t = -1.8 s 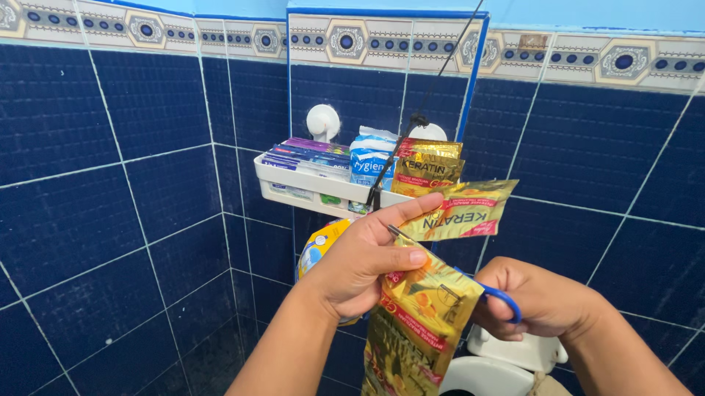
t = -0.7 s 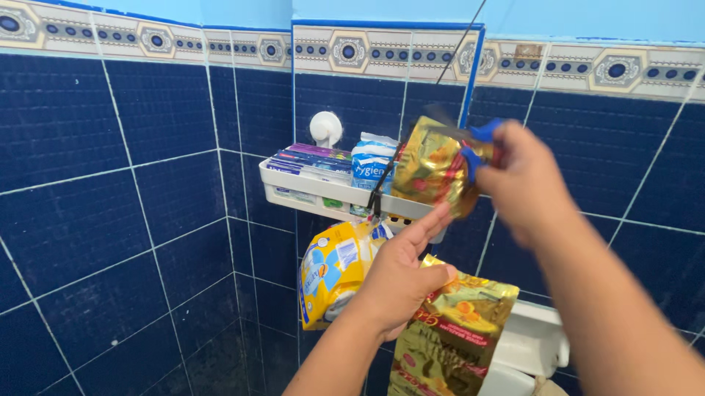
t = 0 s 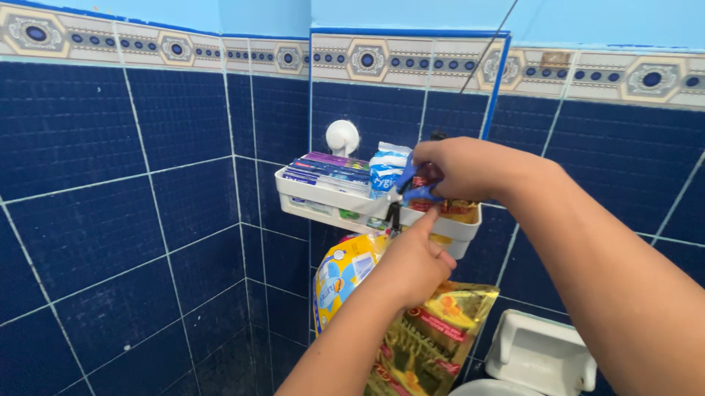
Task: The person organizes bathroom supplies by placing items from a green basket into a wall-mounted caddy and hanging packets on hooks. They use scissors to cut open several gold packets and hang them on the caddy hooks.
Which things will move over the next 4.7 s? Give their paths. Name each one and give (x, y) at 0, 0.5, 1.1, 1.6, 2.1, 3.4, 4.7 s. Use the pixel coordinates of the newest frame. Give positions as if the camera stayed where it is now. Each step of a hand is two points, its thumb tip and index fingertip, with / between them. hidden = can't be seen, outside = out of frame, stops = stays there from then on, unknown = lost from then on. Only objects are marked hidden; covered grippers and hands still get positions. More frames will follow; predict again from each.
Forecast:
blue-handled scissors: (403, 191) (432, 177) (474, 165) (466, 149) (535, 166) (510, 266) (498, 276)
strip of gold keratin sachets: (430, 343) (437, 337) (420, 329) (447, 290) (404, 266) (395, 275) (413, 290)
left hand: (445, 265)/(433, 207) (451, 264)/(436, 210) (418, 234)/(412, 189) (434, 231)/(409, 180) (408, 233)/(428, 180) (403, 242)/(433, 188) (423, 267)/(456, 215)
right hand: (438, 194)/(418, 172) (466, 190)/(458, 158) (476, 212)/(474, 186) (477, 193)/(472, 158) (544, 211)/(537, 194) (575, 293)/(579, 321) (548, 302)/(561, 329)

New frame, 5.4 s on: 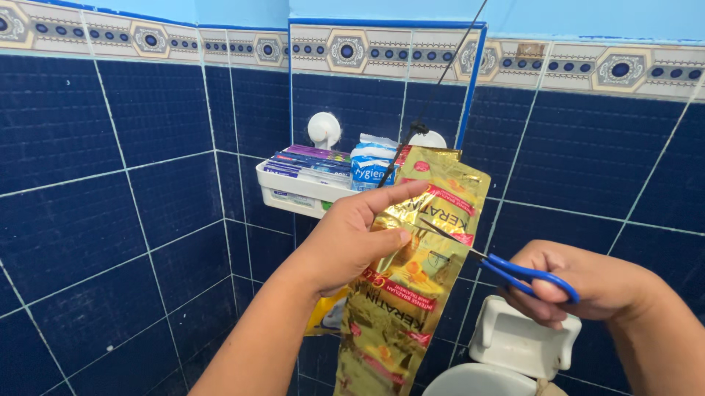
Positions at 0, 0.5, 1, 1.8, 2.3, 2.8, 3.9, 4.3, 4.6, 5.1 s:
blue-handled scissors: (488, 261) (482, 272) (477, 275) (492, 170) (424, 137) (400, 155) (487, 133) (500, 183) (488, 268) (466, 262)
strip of gold keratin sachets: (405, 280) (420, 289) (419, 313) (452, 331) (436, 326) (423, 321) (430, 252) (390, 270) (349, 259) (356, 265)
single gold keratin sachet: hidden hidden (464, 226) (436, 199) (438, 180) (424, 184) hidden hidden (439, 187) hidden
left hand: (410, 236)/(429, 184) (426, 253)/(443, 197) (428, 262)/(443, 215) (455, 275)/(447, 212) (438, 271)/(423, 194) (431, 261)/(413, 190) (421, 253)/(416, 193) (395, 240)/(413, 198) (355, 223)/(373, 170) (365, 235)/(389, 182)
right hand: (546, 284)/(554, 313) (514, 289)/(530, 315) (503, 300)/(525, 314) (468, 196)/(474, 187) (456, 142)/(441, 128) (435, 160)/(418, 150) (473, 174)/(484, 137) (494, 214)/(488, 206) (537, 301)/(539, 323) (522, 278)/(515, 315)

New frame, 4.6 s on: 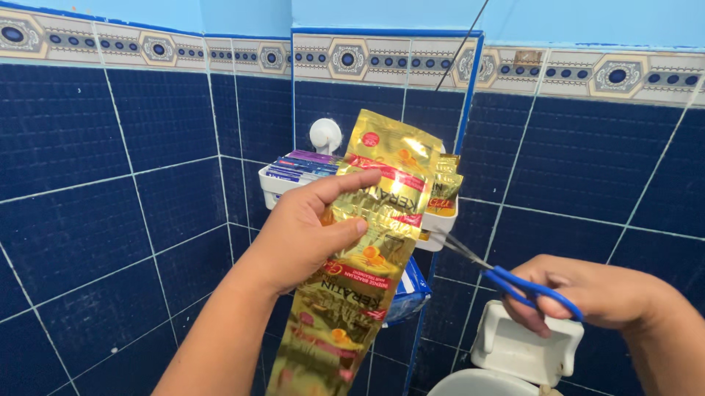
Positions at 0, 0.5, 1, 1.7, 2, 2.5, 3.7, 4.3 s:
blue-handled scissors: (493, 273) (472, 267) (460, 261) (454, 259) (458, 265) (453, 263) (465, 114) (391, 188)
strip of gold keratin sachets: (358, 264) (365, 269) (380, 263) (378, 272) (378, 278) (385, 318) (448, 321) (409, 317)
single gold keratin sachet: hidden hidden hidden hidden hidden (432, 204) (429, 163) (430, 196)
left hand: (364, 228)/(380, 177) (373, 240)/(396, 188) (382, 243)/(407, 190) (388, 250)/(415, 197) (392, 246)/(417, 195) (396, 247)/(415, 195) (448, 261)/(454, 194) (415, 242)/(417, 202)
right hand: (542, 305)/(545, 327) (528, 282)/(521, 319) (522, 280)/(518, 319) (502, 284)/(512, 309) (490, 300)/(512, 309) (488, 298)/(515, 310) (465, 146)/(468, 117) (426, 185)/(403, 167)

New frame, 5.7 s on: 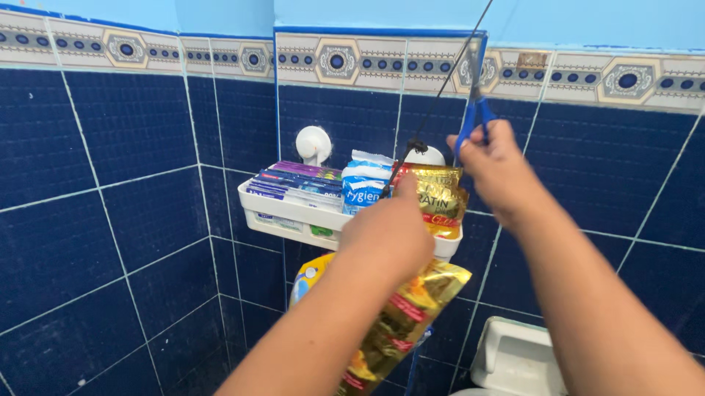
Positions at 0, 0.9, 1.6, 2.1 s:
blue-handled scissors: (475, 101) (455, 130) (471, 217) (521, 239)
strip of gold keratin sachets: (405, 319) (392, 326) (412, 319) (449, 332)
left hand: (415, 233)/(399, 177) (408, 247)/(404, 190) (418, 188)/(410, 145) (443, 333)/(463, 293)
right hand: (453, 138)/(469, 134) (459, 164)/(476, 140) (449, 247)/(461, 206) (495, 272)/(507, 245)

